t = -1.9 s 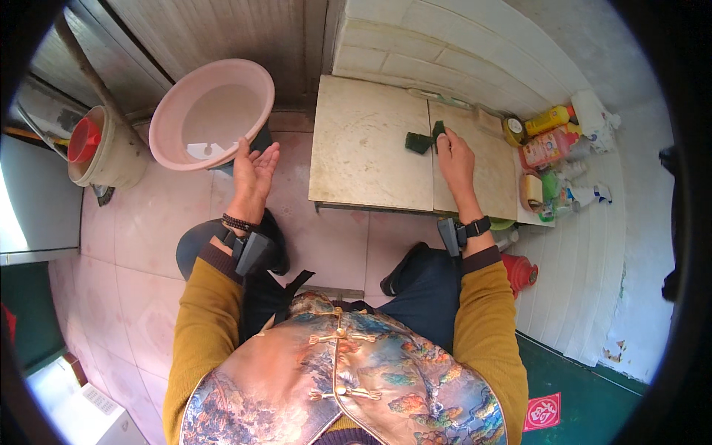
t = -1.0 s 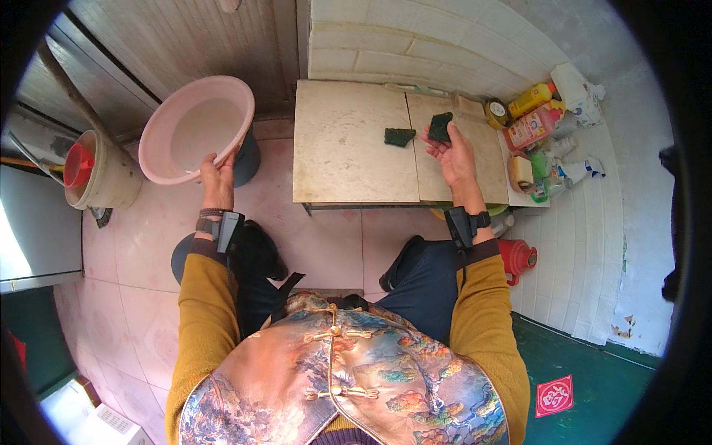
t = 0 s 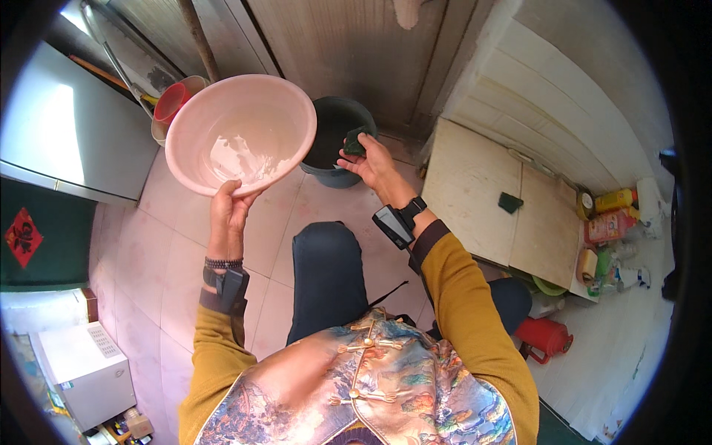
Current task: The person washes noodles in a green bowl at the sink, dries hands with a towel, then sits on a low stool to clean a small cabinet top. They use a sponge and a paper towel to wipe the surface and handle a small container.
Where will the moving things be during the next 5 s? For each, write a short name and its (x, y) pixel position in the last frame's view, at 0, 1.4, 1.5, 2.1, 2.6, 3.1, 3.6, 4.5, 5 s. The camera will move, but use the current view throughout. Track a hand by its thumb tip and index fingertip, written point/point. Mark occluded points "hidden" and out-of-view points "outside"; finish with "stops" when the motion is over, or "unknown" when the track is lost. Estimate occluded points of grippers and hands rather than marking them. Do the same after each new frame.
pink plastic basin: (240, 135) (265, 122) (266, 124) (273, 123) (326, 125) (319, 119) (332, 122) stops
dark green scouring pad: (355, 141) (343, 136) (344, 136) (353, 135) (452, 133) (558, 225) (564, 253) (545, 264) (567, 276)
left hand: (238, 180)/(236, 170) (249, 174)/(249, 167) (250, 174)/(250, 167) (260, 172)/(261, 167) (306, 168)/(307, 166) (305, 153)/(318, 162) (469, 168)/(474, 156) (496, 235)/(499, 228) (499, 244)/(504, 236)
right hand: (360, 132)/(352, 135) (341, 129)/(340, 129) (342, 128)/(341, 128) (361, 130)/(357, 136) (457, 132)/(444, 130) (550, 227)/(557, 219) (555, 254)/(564, 248) (546, 273)/(551, 265) (553, 277)/(559, 270)

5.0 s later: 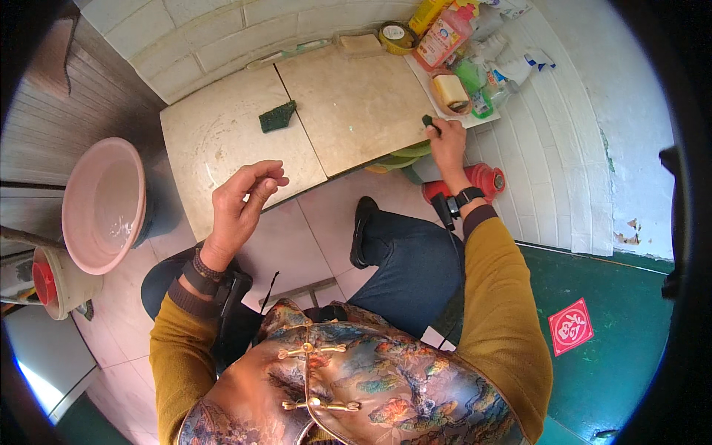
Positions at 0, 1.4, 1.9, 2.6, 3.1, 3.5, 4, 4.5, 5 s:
dark green scouring pad: (429, 123) (362, 132) (362, 132) (362, 132) (362, 132) (362, 132) (355, 129) (451, 110) (454, 112)
soap dish with yellow soap bar: (449, 91) (449, 91) (443, 86) (443, 201) (409, 228) (415, 225) stops
left hand: (274, 180)/(277, 166) (279, 195)/(283, 181) (278, 197)/(282, 184) (262, 198)/(265, 185) (246, 191)/(246, 170) (269, 184)/(270, 162) (286, 180)/(290, 161) (290, 182)/(296, 166) (295, 196)/(303, 179)
right hand: (419, 134)/(420, 122) (382, 123)/(386, 106) (427, 98)/(462, 91) (429, 211)/(458, 199) (395, 237)/(424, 224) (429, 202)/(435, 195) (367, 144)/(361, 126) (448, 122)/(449, 108) (449, 124)/(450, 114)

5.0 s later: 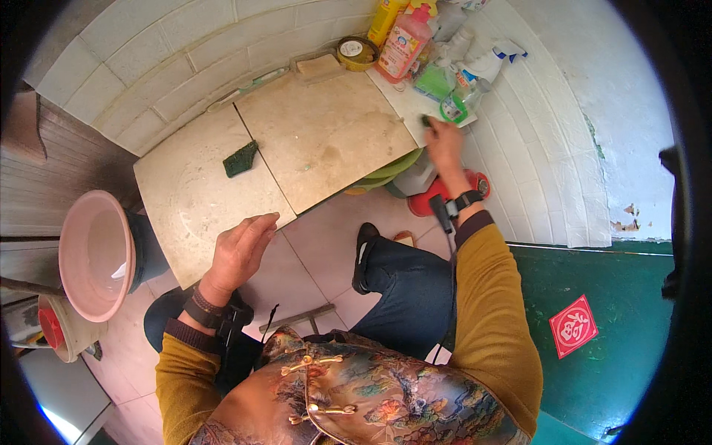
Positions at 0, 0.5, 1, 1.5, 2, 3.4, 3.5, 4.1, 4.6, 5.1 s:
dark green scouring pad: (426, 121) (429, 109) (375, 115) (394, 100) (380, 90) (394, 91) (410, 92) (383, 90) (376, 111) (346, 144)
left hand: (271, 233)/(275, 217) (278, 240)/(284, 223) (280, 246)/(292, 227) (281, 248)/(297, 228) (287, 251)/(300, 232) (284, 265)/(306, 239) (284, 266)/(307, 240) (290, 264)/(312, 239) stops
right hand: (423, 134)/(423, 123) (418, 119)/(423, 113) (391, 117)/(390, 107) (400, 103)/(399, 94) (377, 103)/(377, 91) (397, 101)/(396, 93) (407, 97)/(408, 94) (384, 100)/(380, 91) (384, 121)/(379, 108) (368, 142)/(365, 131)

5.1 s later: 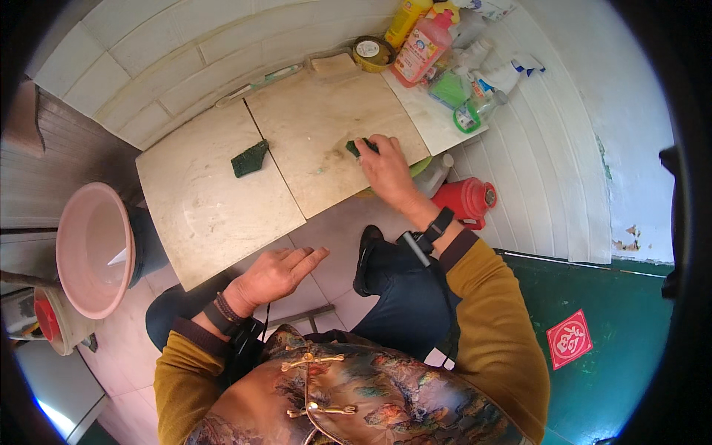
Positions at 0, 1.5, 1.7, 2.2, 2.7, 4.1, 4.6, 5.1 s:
dark green scouring pad: (358, 147) (379, 150) (379, 150) (379, 150) (379, 150) (379, 150) (441, 116) (418, 132)
small clear bottle with green label: (474, 113) (504, 118) (497, 116) stops
right hand: (379, 146)/(377, 134) (489, 115)/(509, 125) (481, 114)/(504, 122) (481, 113)/(504, 121) (490, 112)/(509, 113) (456, 105)/(458, 98) (439, 129)/(442, 117) (429, 142)/(427, 130)

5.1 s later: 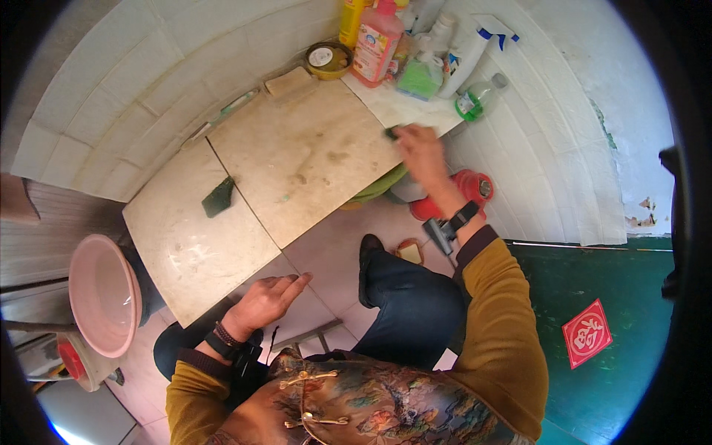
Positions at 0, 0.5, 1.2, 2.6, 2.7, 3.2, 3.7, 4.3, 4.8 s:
dark green scouring pad: (393, 133) (400, 105) (344, 128) (369, 163) stops
left hand: (292, 294)/(308, 274) (288, 295)/(310, 272) (288, 300)/(310, 277) (297, 294)/(313, 273) (297, 294)/(314, 273) (287, 282)/(294, 263) (255, 286)/(235, 255) (258, 288)/(230, 252) unknown
right hand: (409, 141)/(405, 128) (407, 116)/(406, 106) (366, 130)/(360, 120) (471, 109)/(481, 110) (470, 108)/(479, 109) (364, 74)/(364, 53) (221, 213)/(218, 188) (210, 273)/(187, 235) unknown

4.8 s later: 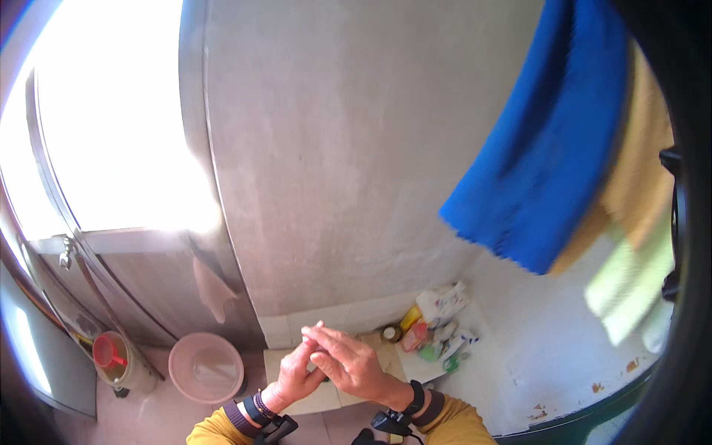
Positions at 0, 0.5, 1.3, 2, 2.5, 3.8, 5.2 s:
white paper towel: hidden hidden outside (312, 349) (323, 377) (425, 381) (410, 355)
left hand: (327, 360)/(323, 337) (355, 240)/(320, 144) (343, 221)/(291, 137) (312, 350)/(316, 335) (318, 376)/(319, 364) (357, 421)/(361, 401) (371, 412)/(376, 395)
right hand: (313, 356)/(310, 328) (347, 40)/(363, 5) (380, 57)/(398, 86) (302, 362)/(310, 334) (326, 387)/(329, 367) (431, 385)/(435, 374) (415, 360)/(413, 355)

